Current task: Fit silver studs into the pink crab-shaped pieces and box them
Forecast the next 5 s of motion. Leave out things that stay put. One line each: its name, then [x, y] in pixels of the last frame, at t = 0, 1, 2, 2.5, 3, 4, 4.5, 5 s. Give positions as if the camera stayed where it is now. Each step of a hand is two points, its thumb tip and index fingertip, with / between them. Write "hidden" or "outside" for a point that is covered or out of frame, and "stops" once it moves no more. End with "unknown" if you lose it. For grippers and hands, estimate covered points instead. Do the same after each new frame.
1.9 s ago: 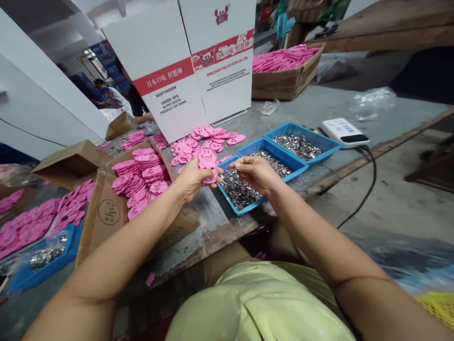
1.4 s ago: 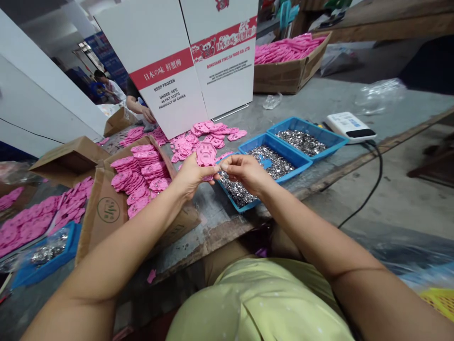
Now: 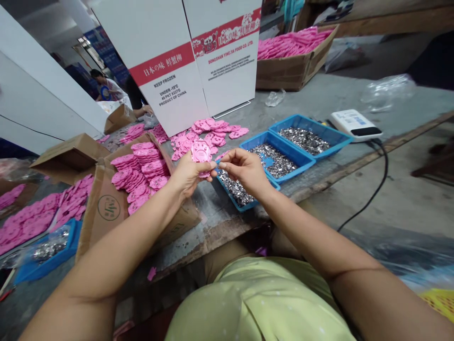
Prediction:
pink crab-shaped piece: [201, 155] [211, 148] [210, 150] [206, 148] [204, 154] [210, 158] [208, 161] [206, 158]
small silver stud: [218, 165] [225, 152] [220, 156] hidden hidden hidden hidden hidden
small silver stud: hidden hidden hidden hidden hidden hidden [246, 147] [221, 158]
left hand: [223, 167]/[210, 158] [226, 162]/[212, 136] [227, 168]/[212, 139] [216, 158]/[210, 133] [209, 163]/[203, 138] [210, 162]/[217, 154] [219, 166]/[216, 158] [223, 163]/[215, 155]
right hand: [214, 164]/[224, 164] [224, 153]/[233, 162] [219, 155]/[226, 162] [216, 152]/[223, 159] [231, 154]/[234, 156] [268, 153]/[263, 153] [243, 148]/[247, 146] [222, 157]/[225, 157]

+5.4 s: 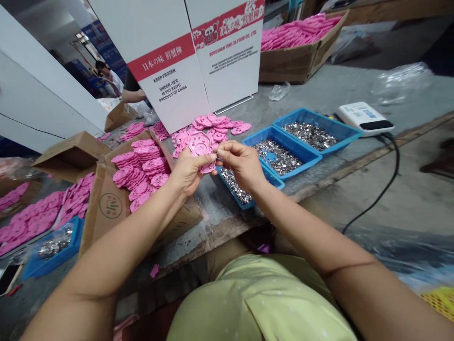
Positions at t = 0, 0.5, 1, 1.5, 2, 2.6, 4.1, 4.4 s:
pink crab-shaped piece: [202, 152] [200, 151] [199, 151] [213, 149] stops
left hand: [226, 158]/[213, 149] [220, 159]/[206, 146] [218, 157]/[204, 145] [223, 164]/[219, 142] [225, 166]/[223, 144] [226, 166]/[225, 144] [230, 162]/[222, 149] [232, 163]/[221, 149]
right hand: [213, 149]/[216, 155] [214, 155]/[208, 155] [214, 152]/[219, 157] [222, 147]/[227, 151] [221, 152]/[225, 154] [223, 152]/[226, 155] [221, 156]/[226, 158] [220, 156]/[223, 160]

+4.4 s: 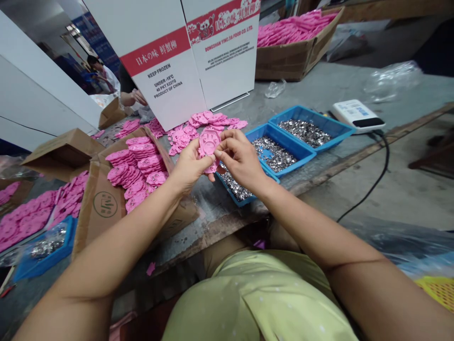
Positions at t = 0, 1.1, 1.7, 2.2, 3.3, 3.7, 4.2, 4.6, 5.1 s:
pink crab-shaped piece: [209, 149] [199, 148] [200, 147] [202, 148] [200, 144] [204, 147] stops
small silver stud: hidden hidden hidden [299, 119] [216, 153] [215, 148] hidden hidden hidden
left hand: [227, 160]/[216, 146] [212, 153]/[203, 143] [214, 152]/[204, 144] [214, 154]/[205, 144] [222, 156]/[203, 140] [207, 150]/[207, 138] [210, 152]/[210, 136] [215, 160]/[210, 137] [216, 159]/[210, 139]
right hand: [215, 153]/[219, 157] [297, 132]/[298, 133] [304, 131]/[303, 128] [292, 123]/[291, 119] [211, 150]/[221, 158] [215, 148]/[220, 154] [212, 148]/[216, 154] [215, 148]/[217, 152] [231, 133]/[233, 127]

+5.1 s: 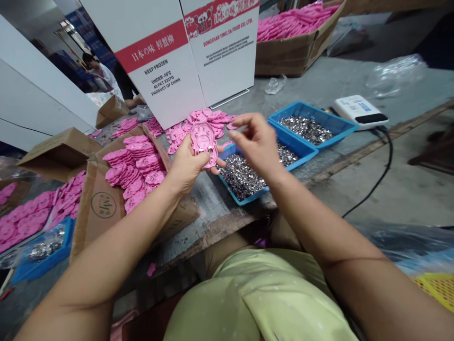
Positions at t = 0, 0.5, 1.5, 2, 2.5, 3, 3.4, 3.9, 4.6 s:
pink crab-shaped piece: [204, 144] [203, 146] [202, 147] [202, 147] [202, 150] [200, 148] [200, 145] [201, 135] [200, 137]
small silver stud: hidden hidden hidden [220, 147] [216, 151] [215, 149] [214, 152] [215, 139] [214, 140]
left hand: [217, 157]/[210, 137] [212, 158]/[207, 139] [212, 156]/[206, 140] [217, 156]/[208, 142] [222, 155]/[209, 145] [222, 161]/[209, 146] [224, 156]/[203, 142] [203, 134]/[205, 118] [216, 147]/[202, 107]
right hand: [231, 130]/[234, 124] [298, 131]/[298, 133] unknown

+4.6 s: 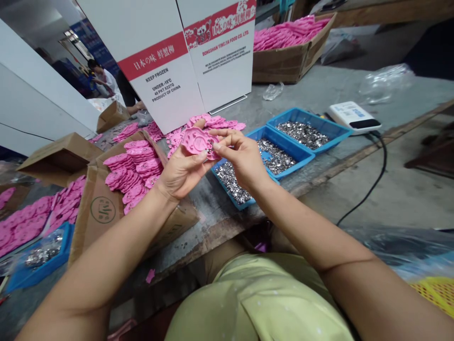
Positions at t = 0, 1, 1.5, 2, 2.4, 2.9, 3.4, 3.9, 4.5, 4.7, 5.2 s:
pink crab-shaped piece: [199, 143] [166, 134] [105, 155] [118, 159] [118, 159] hidden hidden hidden hidden hidden hidden
pink crab-shaped piece: hidden hidden hidden hidden hidden hidden hidden [204, 145] [196, 154] stops
left hand: [215, 153]/[201, 115] [162, 134]/[161, 129] [100, 146]/[99, 150] [110, 154]/[110, 155] [112, 154]/[112, 153] [141, 142]/[138, 130] [184, 152]/[181, 142] [209, 152]/[202, 139] [204, 158]/[201, 151] stops
right hand: [211, 146]/[219, 152] [228, 188]/[233, 191] [228, 188]/[232, 193] [226, 187]/[230, 192] [226, 186]/[229, 192] [221, 149]/[222, 148] [214, 143]/[217, 138] [202, 144]/[207, 140] [231, 171]/[228, 173] [232, 172]/[227, 173] [228, 165]/[224, 168]

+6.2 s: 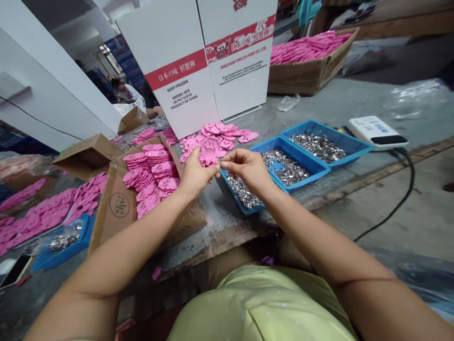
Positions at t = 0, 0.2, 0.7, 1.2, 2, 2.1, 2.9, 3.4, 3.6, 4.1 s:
small silver stud: [220, 163] [223, 161] [223, 162] [222, 169] [225, 168] [225, 168] [229, 158] [230, 158] [227, 157] [224, 159]
left hand: [226, 167]/[211, 154] [225, 165]/[209, 151] [232, 165]/[212, 156] [233, 167]/[215, 156] [229, 174]/[216, 162] [228, 173]/[217, 163] [219, 145]/[219, 155] [226, 167]/[215, 138] [229, 170]/[216, 142] [232, 170]/[217, 144]
right hand: [217, 165]/[225, 164] [221, 159]/[227, 163] [220, 160]/[227, 163] [218, 168]/[228, 169] [221, 168]/[231, 169] [221, 169]/[231, 170] [228, 157]/[236, 167] [228, 159]/[234, 165] [225, 158]/[230, 164] [224, 160]/[230, 166]

